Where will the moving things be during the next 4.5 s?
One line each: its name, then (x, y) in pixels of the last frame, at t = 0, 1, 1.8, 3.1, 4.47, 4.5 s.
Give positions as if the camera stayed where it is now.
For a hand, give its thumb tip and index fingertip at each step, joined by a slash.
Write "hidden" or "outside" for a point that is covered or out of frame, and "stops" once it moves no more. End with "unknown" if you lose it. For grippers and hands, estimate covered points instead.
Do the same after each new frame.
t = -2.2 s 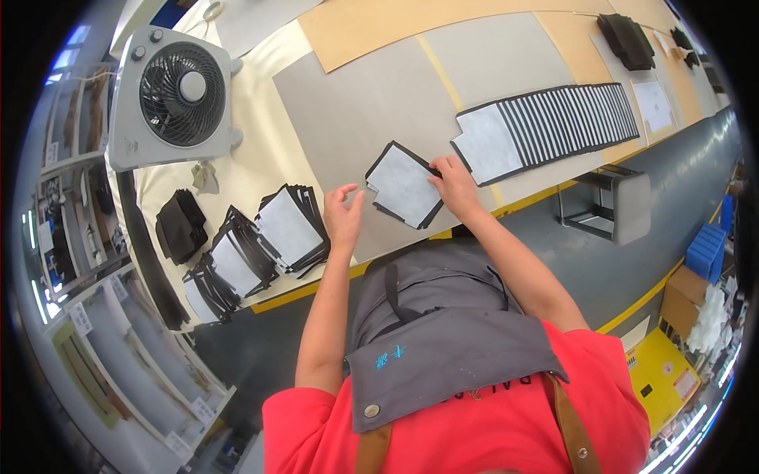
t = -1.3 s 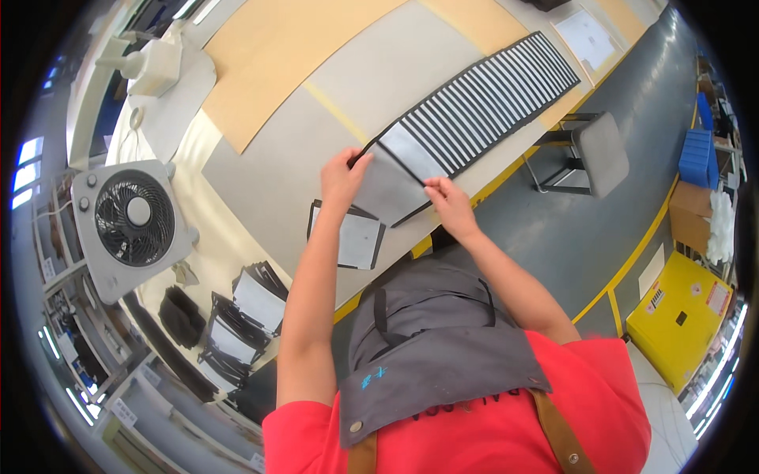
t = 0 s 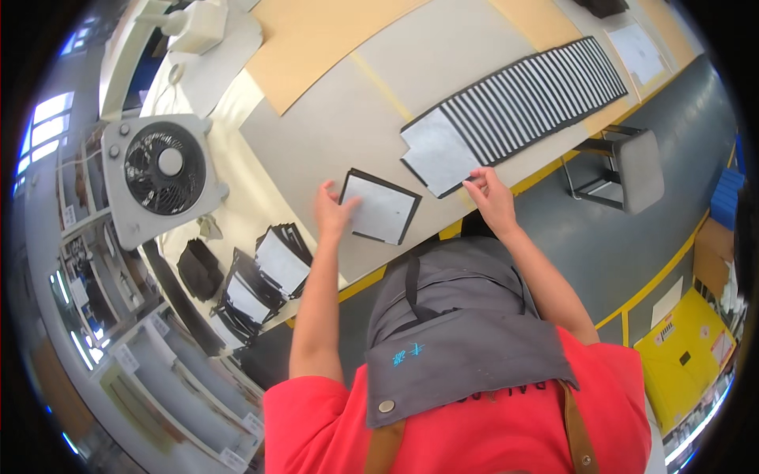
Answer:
white panel with black border: (379, 209) (284, 268) (288, 273) hidden hidden hidden
left hand: (353, 196)/(332, 184) (274, 257)/(269, 247) (406, 224)/(405, 209) (572, 206)/(570, 205) (666, 117)/(660, 115) (672, 106)/(665, 103)
right hand: (467, 183)/(476, 175) (440, 204)/(441, 195) (475, 247)/(477, 242) (650, 277)/(647, 275) unknown

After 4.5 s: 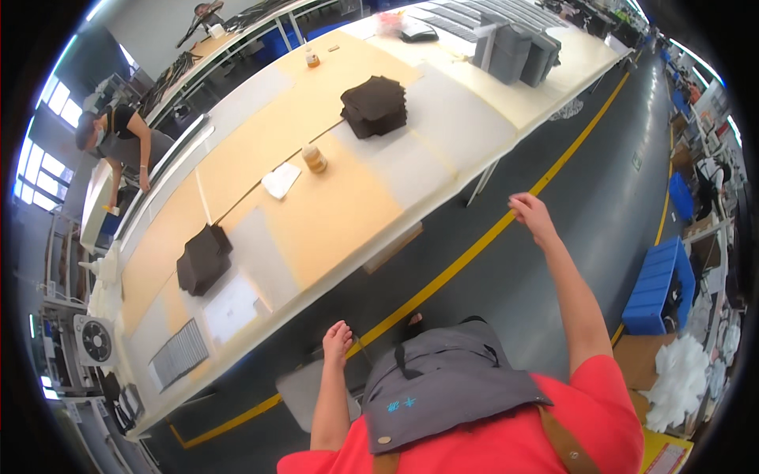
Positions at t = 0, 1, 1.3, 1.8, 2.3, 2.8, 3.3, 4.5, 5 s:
stack of black fabric pieces: (374, 101) (366, 109) (365, 96) (371, 118) (381, 171) stops
notched black fabric piece: hidden hidden hidden hidden hidden (385, 179) (354, 200) (283, 272) (273, 266)
left hand: (343, 325)/(343, 321) (401, 340)/(398, 344) (403, 336)/(402, 341) (406, 323)/(404, 327) (404, 314)/(403, 319) (401, 280)/(397, 283) (377, 224)/(364, 224) (288, 296)/(291, 307) (305, 284)/(297, 286)
right hand: (514, 200)/(511, 200) (375, 101)/(383, 99) (374, 90)/(377, 86) (388, 110)/(377, 111) (385, 166)/(379, 160) (374, 170)/(370, 165) (342, 184)/(334, 181) (270, 260)/(271, 255) (343, 181)/(340, 174)

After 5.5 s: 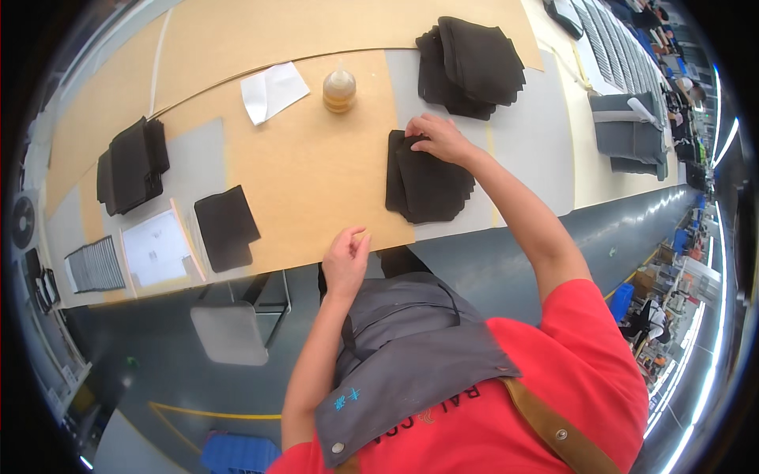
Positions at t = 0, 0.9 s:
notched black fabric piece: (433, 179) (382, 220)
right hand: (415, 148)/(413, 136) (398, 182)/(395, 172)

